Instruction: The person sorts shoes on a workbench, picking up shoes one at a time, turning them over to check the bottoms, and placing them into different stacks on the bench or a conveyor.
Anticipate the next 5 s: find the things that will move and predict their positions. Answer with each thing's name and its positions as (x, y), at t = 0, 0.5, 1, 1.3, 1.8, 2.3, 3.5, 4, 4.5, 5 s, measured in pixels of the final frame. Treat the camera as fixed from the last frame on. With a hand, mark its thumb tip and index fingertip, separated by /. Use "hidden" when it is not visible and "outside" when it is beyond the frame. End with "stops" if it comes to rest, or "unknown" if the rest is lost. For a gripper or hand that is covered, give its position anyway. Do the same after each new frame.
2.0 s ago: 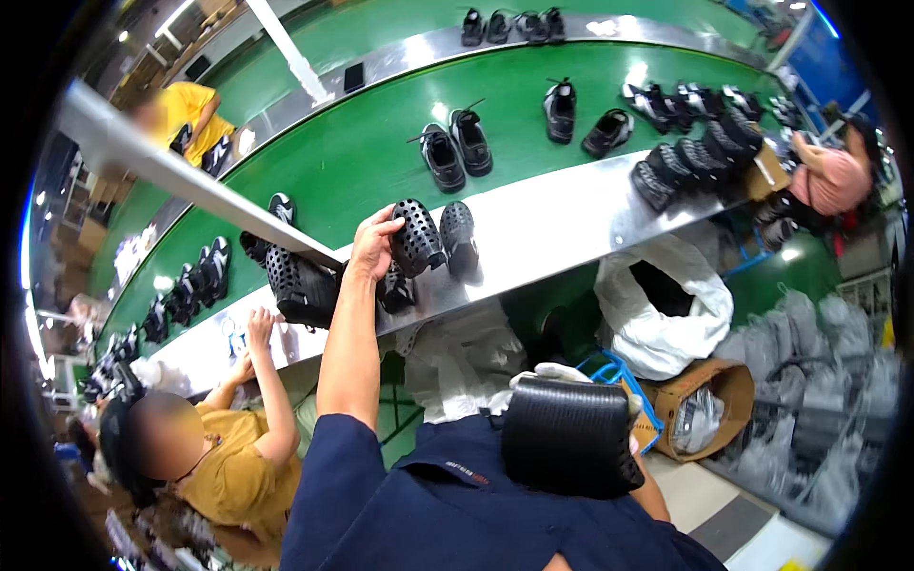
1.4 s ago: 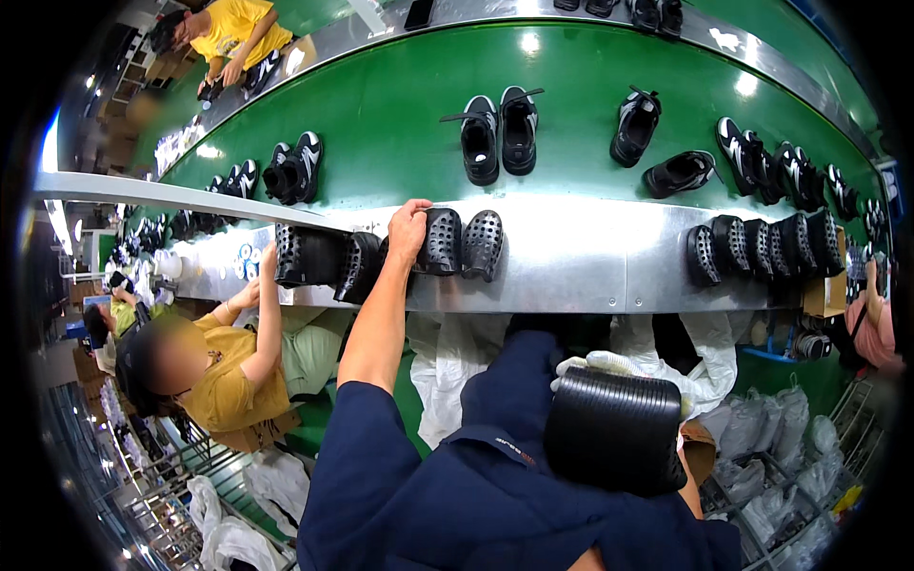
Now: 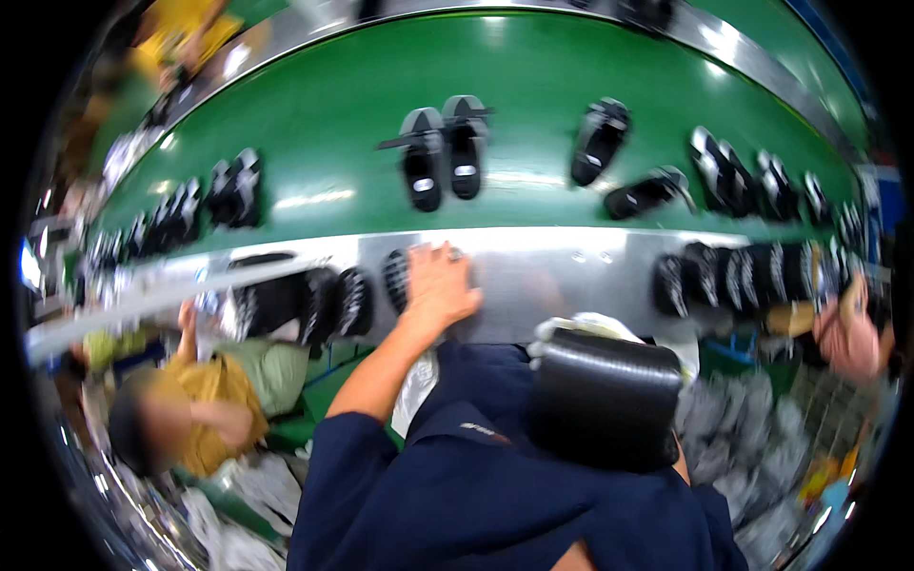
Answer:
thick stack of black shoe inserts: (606, 400) (668, 432) (658, 425) (675, 393) (660, 344) stops
small stack of perforated black inserts: (400, 278) (380, 291) stops
small stack of perforated black inserts: (451, 266) (423, 292) stops
black and grey strap sneaker: (421, 158) (421, 158) (421, 158) (421, 158) (421, 158) (421, 158) (421, 158) (421, 158) (421, 158) (506, 192)
black and grey strap sneaker: (464, 146) (464, 146) (464, 146) (464, 146) (464, 146) (464, 146) (464, 146) (464, 146) (464, 146) (553, 191)
black and grey strap sneaker: (600, 141) (600, 141) (600, 141) (600, 141) (600, 141) (600, 141) (579, 151) (630, 126) stops
black and grey strap sneaker: (646, 193) (646, 193) (646, 193) (646, 193) (646, 193) (646, 193) (620, 159) (668, 162) stops
left hand: (473, 293)/(462, 261) (617, 438)/(611, 351) (628, 428)/(647, 385) (672, 375)/(674, 355) (652, 342)/(658, 326) (624, 409)/(621, 406) (574, 205)/(579, 194) (487, 179)/(489, 170) (405, 223)/(409, 184) (561, 249)/(542, 231)
right hand: (694, 367)/(582, 316) (688, 429)/(635, 364) (647, 447)/(643, 427) (656, 398)/(657, 388) (651, 352)/(660, 356) (646, 381)/(641, 385) (598, 216)/(599, 206) (657, 197)/(663, 177) (604, 251)/(605, 237) (659, 319)/(665, 315)

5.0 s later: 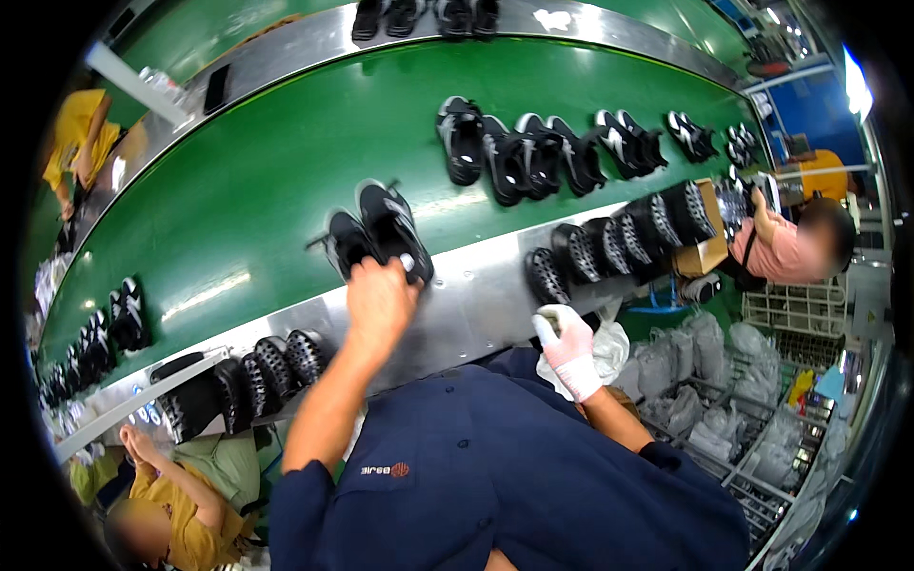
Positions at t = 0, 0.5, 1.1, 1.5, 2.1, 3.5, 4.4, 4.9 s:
black and grey strap sneaker: (351, 247) (404, 298) stops
black and grey strap sneaker: (394, 233) (448, 283) (444, 282) (444, 282) (444, 282) (444, 282) (450, 277) (449, 277)
perforated black shoe insert: (546, 277) (546, 277) (539, 272) (540, 274) (559, 284) (526, 325) hidden hidden
left hand: (416, 284)/(393, 273) (485, 338)/(481, 323) (538, 285)/(518, 293) (522, 271)/(499, 263) (548, 266)/(544, 275) (521, 317)/(497, 283) (449, 272)/(445, 271) (457, 304)/(433, 259)
right hand: (537, 319)/(543, 312) (542, 311)/(562, 293) (527, 305)/(546, 283) (544, 311)/(556, 293) (564, 306)/(578, 291) (543, 337)/(545, 325) (459, 305)/(474, 302) (462, 297)/(473, 277)

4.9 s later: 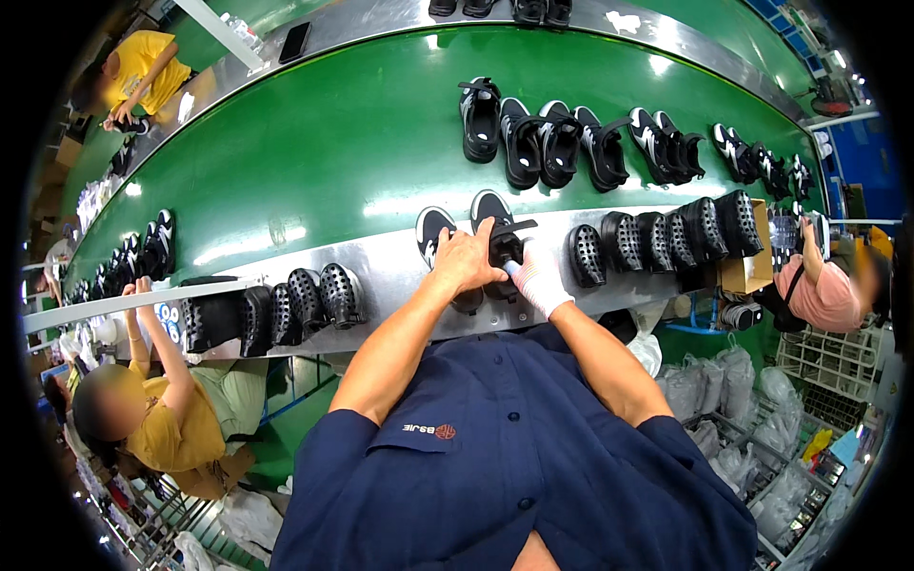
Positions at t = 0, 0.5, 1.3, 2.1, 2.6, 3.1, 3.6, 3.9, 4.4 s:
black and grey strap sneaker: (440, 246) (440, 246) (440, 246) (440, 246) (434, 255) (423, 255) (423, 255) (423, 255) (449, 250)
perforated black shoe insert: hidden hidden hidden hidden hidden hidden (310, 278) (444, 284) (478, 304)
left hand: (500, 268)/(484, 222) (490, 240)/(471, 211) (508, 252)/(486, 216) (503, 268)/(478, 234) (462, 289)/(435, 275) (322, 316)/(302, 321) (337, 317)/(314, 315) (437, 304)/(417, 286) (456, 276)/(451, 267)
right hand: (506, 265)/(520, 249) (507, 250)/(516, 245) (515, 249)/(521, 242) (512, 258)/(523, 247) (510, 260)/(520, 245) (465, 284)/(481, 281) (424, 303)/(436, 285) (454, 301)/(445, 303) (493, 324)/(516, 317)

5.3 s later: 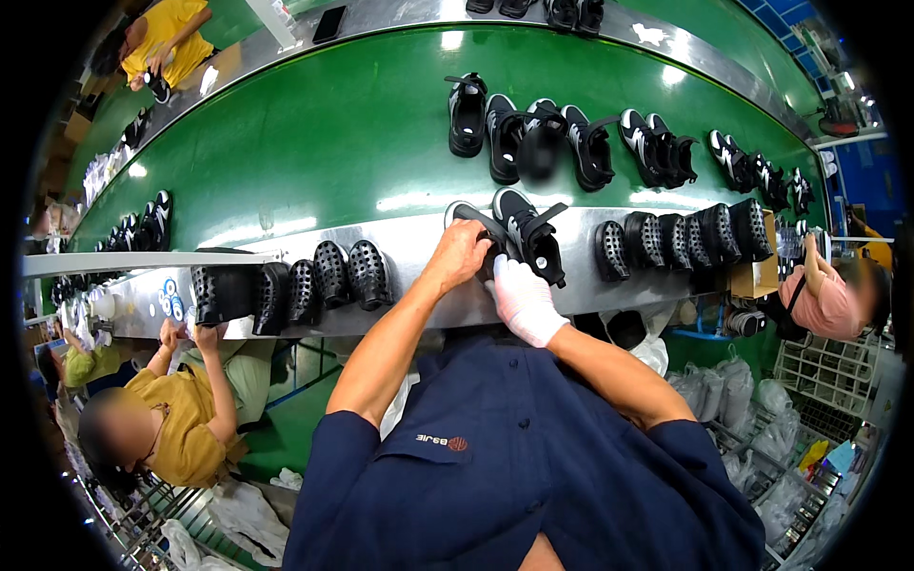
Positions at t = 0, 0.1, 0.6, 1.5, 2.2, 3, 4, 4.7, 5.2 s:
black and grey strap sneaker: (476, 238) (475, 240) (485, 239) (470, 242) (478, 287) (480, 310) (471, 257) (451, 247) (451, 252)
left hand: (487, 243)/(485, 233) (485, 248)/(483, 238) (484, 269)/(477, 243) (478, 274)/(477, 266) (437, 320)/(435, 277) (442, 310)/(457, 264) (483, 305)/(436, 274) (464, 291)/(459, 285) (513, 277)/(506, 264)
right hand: (496, 281)/(501, 272) (495, 286)/(507, 270) (496, 275)/(511, 267) (489, 279)/(500, 277) (495, 302)/(484, 285) (474, 311)/(479, 307) (490, 284)/(480, 277) (530, 277)/(533, 266) (527, 264)/(530, 244)

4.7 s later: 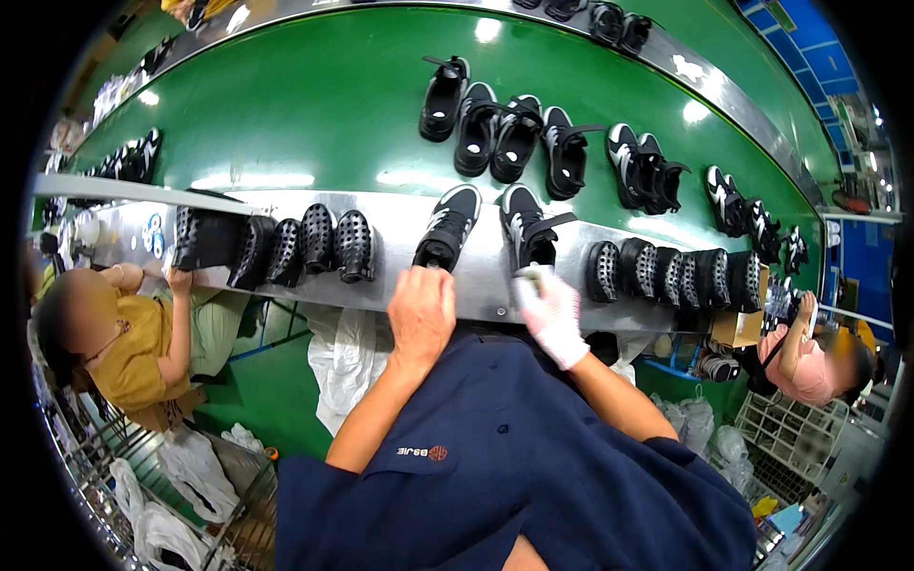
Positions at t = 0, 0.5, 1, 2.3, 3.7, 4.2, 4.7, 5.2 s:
black and grey strap sneaker: (528, 233) (527, 243) (527, 248) (508, 240) (513, 247) (511, 246) (500, 250) (497, 245)
left hand: (450, 281)/(447, 274) (502, 276)/(497, 261) (507, 277)/(492, 271) (487, 267)/(482, 282) (509, 284)/(503, 284) (493, 276)/(500, 264) (444, 294)/(453, 279) (489, 306)/(493, 283)
right hand: (519, 279)/(525, 269) (519, 265)/(526, 247) (511, 278)/(527, 259) (500, 281)/(505, 279) (525, 278)/(533, 280) (506, 283)/(518, 283) (505, 275)/(518, 277) (512, 270)/(508, 258)

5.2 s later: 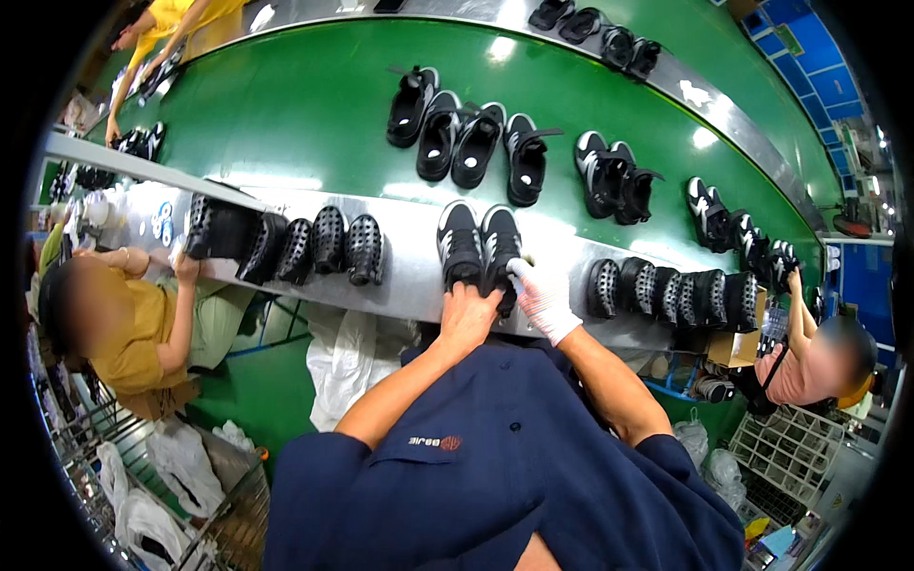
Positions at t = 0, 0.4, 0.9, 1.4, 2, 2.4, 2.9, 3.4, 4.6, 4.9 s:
black and grey strap sneaker: (460, 250) (464, 231) (283, 127) stops
black and grey strap sneaker: (500, 257) (511, 246) (320, 134) (307, 130) stops
black and grey strap sneaker: (411, 106) (411, 106) (411, 106) (411, 106) (420, 147) (488, 241) (505, 243) (505, 243) (505, 243) (481, 256)
black and grey strap sneaker: (440, 136) (440, 136) (440, 136) (440, 136) (456, 167) (522, 257) (545, 243) (541, 252) (537, 245) (533, 254)
black and grey strap sneaker: (524, 158) (524, 158) (524, 158) (514, 153) (637, 162) stops
black and grey strap sneaker: (596, 174) (596, 174) (662, 180) stops
black and grey strap sneaker: (628, 183) (628, 183) (681, 192) (689, 196) (685, 219) (665, 211) stops
perforated black shoe insert: (603, 287) (603, 287) (603, 287) (603, 287) (603, 287) (603, 287) (608, 301) (565, 305) hidden hidden
left hand: (490, 316)/(494, 294) (492, 296)/(491, 276) (310, 175)/(305, 159) (326, 175)/(326, 150) (451, 204)/(446, 187) (507, 317)/(522, 285) (608, 286)/(600, 262) (550, 259)/(546, 230) (537, 271)/(531, 227) (476, 290)/(452, 275)
right hand: (513, 281)/(509, 269) (593, 215)/(609, 190) (651, 198)/(663, 200) (468, 196)/(473, 161) (680, 197)/(683, 188) (587, 320)/(612, 317) (605, 331)/(617, 326) (566, 327)/(574, 331) (544, 268)/(551, 266) (538, 274)/(546, 271)

